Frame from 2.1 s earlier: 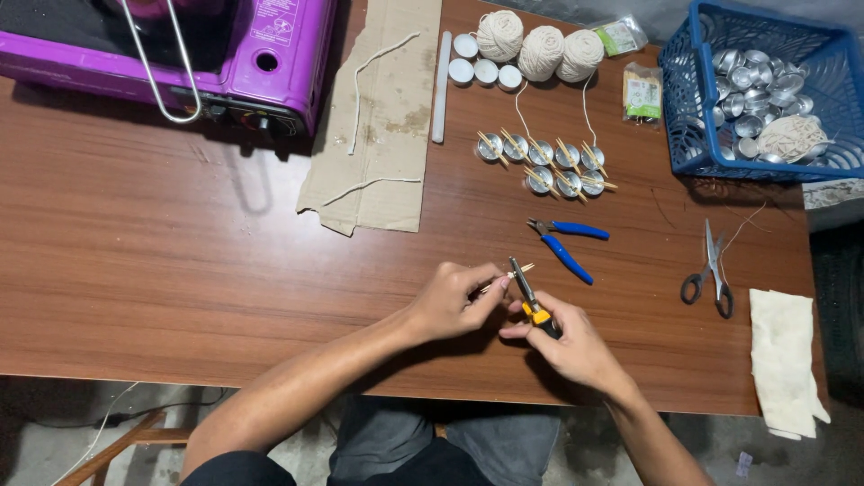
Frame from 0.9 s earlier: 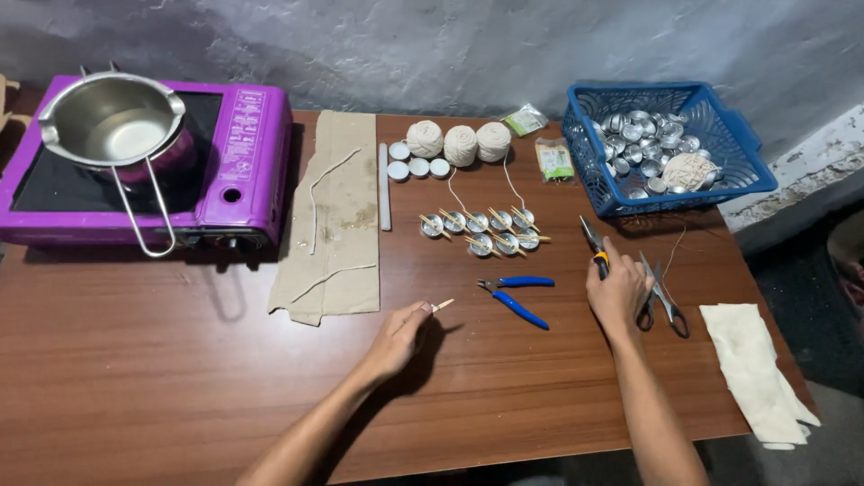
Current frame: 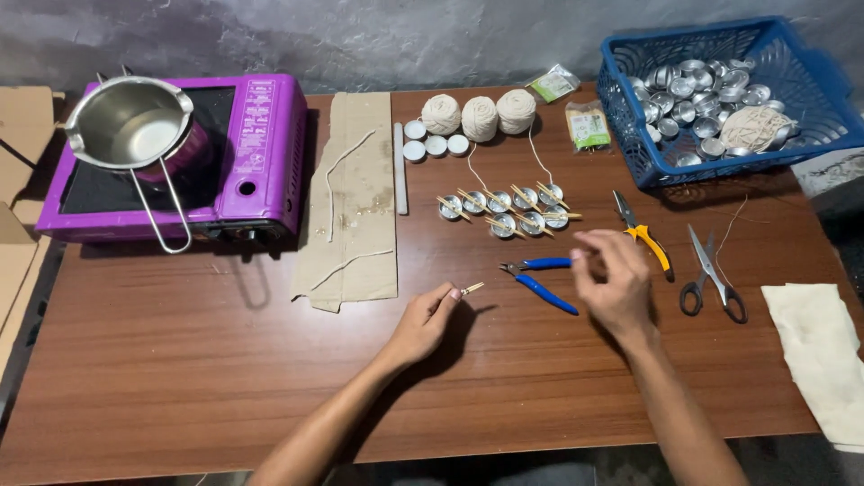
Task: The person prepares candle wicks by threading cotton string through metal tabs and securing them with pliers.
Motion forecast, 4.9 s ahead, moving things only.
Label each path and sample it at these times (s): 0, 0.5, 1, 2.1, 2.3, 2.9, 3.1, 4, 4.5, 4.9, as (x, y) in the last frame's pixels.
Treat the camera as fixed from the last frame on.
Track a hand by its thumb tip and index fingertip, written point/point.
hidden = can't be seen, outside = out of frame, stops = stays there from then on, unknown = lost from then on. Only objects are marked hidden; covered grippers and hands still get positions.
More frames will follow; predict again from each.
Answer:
left hand: (455, 293)/(453, 314) (465, 296)/(463, 316) (467, 301)/(468, 318) (426, 303)/(440, 297) (450, 298)/(453, 298) (456, 302)/(454, 310) (455, 303)/(454, 313) (456, 290)/(456, 312) stops
right hand: (576, 252)/(575, 238) (476, 303)/(474, 296) (475, 308)/(470, 302) (475, 296)/(471, 292) (475, 296)/(472, 292) (472, 301)/(468, 297) (470, 302)/(466, 296) (565, 221)/(566, 215) (687, 140)/(700, 136) (680, 137)/(681, 134)

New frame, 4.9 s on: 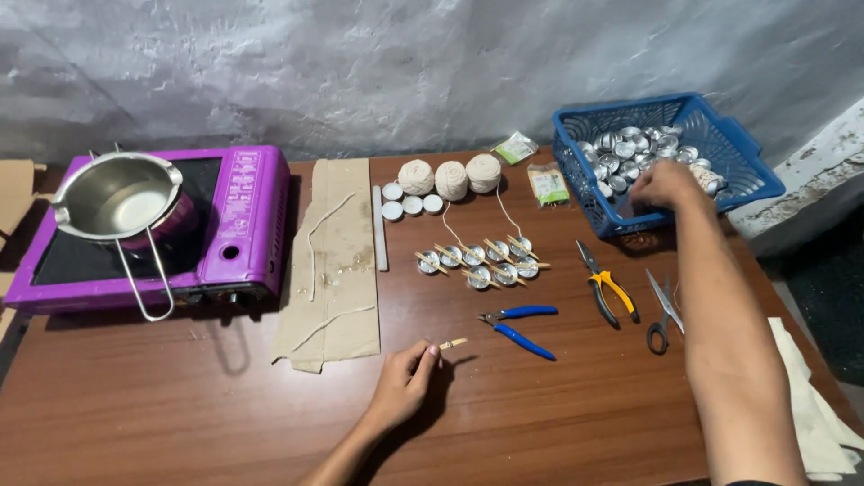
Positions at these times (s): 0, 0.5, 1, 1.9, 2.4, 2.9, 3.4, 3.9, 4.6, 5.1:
toothpick holder with wick: (448, 346) (431, 327) (433, 330) (437, 335) (443, 342) (470, 282) (463, 278) stops
aluminum tealight cup: hidden (520, 245) (467, 294) (458, 283) stops
blue-handled wire cutters: (513, 323) (513, 323) (513, 323) (513, 323) (513, 323) (513, 323) (513, 323) (513, 323) (513, 323) (514, 340)
length of waxed cotton string: (331, 319) (331, 319) (331, 319) (331, 319) (331, 319) (331, 319) (331, 319) (331, 319) (331, 319) (355, 318)
left hand: (436, 349)/(436, 372) (420, 332)/(433, 352) (427, 335)/(439, 355) (428, 338)/(437, 357) (433, 342)/(434, 366) (423, 333)/(430, 331) (429, 337)/(436, 339) (426, 339)/(436, 341) (377, 320)/(375, 305) (357, 315)/(354, 311)
right hand: (631, 198)/(631, 196) (525, 263)/(523, 261) (474, 305)/(469, 301) (461, 327)/(458, 320) (456, 339)/(453, 337) (482, 295)/(482, 292) (479, 289)/(479, 285) (475, 289)/(478, 283) (535, 278)/(535, 273) (514, 347)/(523, 312)

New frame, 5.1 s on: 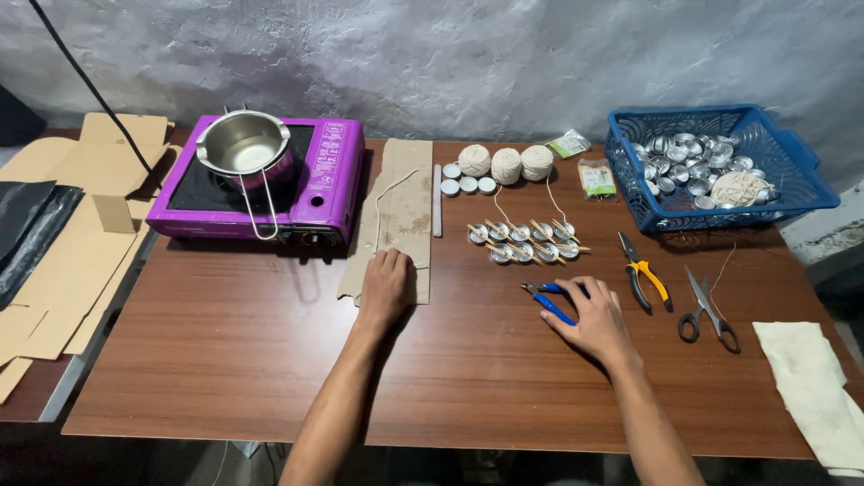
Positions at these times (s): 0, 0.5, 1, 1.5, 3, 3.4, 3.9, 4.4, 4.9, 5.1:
blue-handled wire cutters: (548, 297) (554, 294) (565, 279) stops
black-handled scissors: (703, 306) (703, 306) (715, 301) (702, 312) (493, 338) (497, 334) (507, 328) (525, 320) (666, 291) (694, 295)
length of waxed cotton string: (409, 270) (420, 264) (423, 265) (413, 258) (457, 268) (461, 272) (488, 278) (476, 269) (382, 235) (377, 253)
left hand: (409, 270)/(407, 267) (427, 265)/(423, 264) (424, 269)/(419, 268) (422, 270)/(421, 271) (472, 300)/(471, 309) (480, 305)/(474, 303) (490, 311)/(485, 311) (476, 297)/(476, 295) (390, 257)/(390, 247) (450, 279)/(445, 267)
right hand: (546, 313)/(558, 284) (552, 313)/(570, 308) (684, 305)/(702, 309) (696, 339)/(721, 338) (486, 373)/(510, 366) (489, 375)/(506, 367) (494, 361)/(511, 364) (530, 349)/(532, 359) (663, 326)/(686, 312) (691, 324)/(721, 332)

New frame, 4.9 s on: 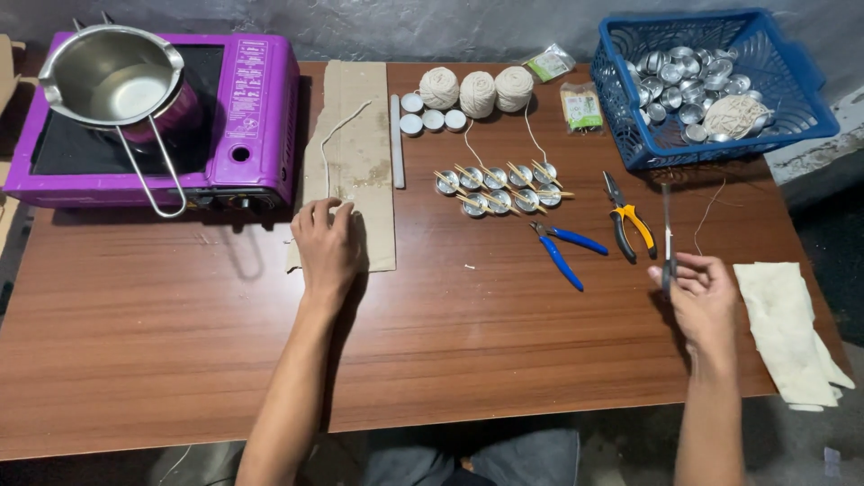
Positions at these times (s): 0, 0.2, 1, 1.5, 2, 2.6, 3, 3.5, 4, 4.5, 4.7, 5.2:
black-handled scissors: (668, 247) (692, 245) (677, 247) (702, 274) stops
length of waxed cotton string: (337, 209) (332, 261) stops
short cut wick piece: (470, 267) (470, 267) (463, 254) (477, 260) (467, 257) (465, 302) (473, 320) (467, 309) (467, 308) (467, 305) (462, 295) (458, 289)
left hand: (351, 216)/(350, 206) (426, 243)/(419, 229) (459, 256)/(451, 261) (473, 265)/(464, 263) (463, 263)/(454, 262) (469, 314)/(466, 310) (473, 330)/(470, 329) (476, 319)/(470, 302) (469, 311)/(470, 309) (467, 310)/(469, 306) (460, 300)/(459, 299) (453, 289)/(453, 295)
right hand: (653, 275)/(677, 259) (678, 269)/(706, 274) (672, 271)/(698, 262) (506, 274)/(503, 257) (467, 267)/(473, 261) (467, 301)/(473, 314) (477, 313)/(490, 328) (471, 313)/(471, 322) (474, 313)/(472, 309) (476, 309)/(473, 306) (514, 272)/(512, 260) (598, 152)/(597, 150)

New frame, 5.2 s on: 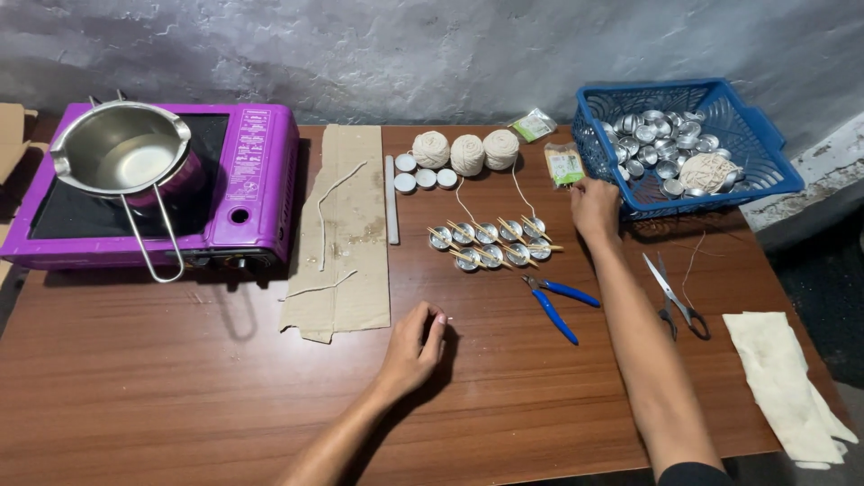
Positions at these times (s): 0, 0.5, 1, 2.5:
right hand: (574, 190)/(574, 189) (565, 183)/(572, 182) (569, 186)/(577, 188) (448, 314)/(444, 312)

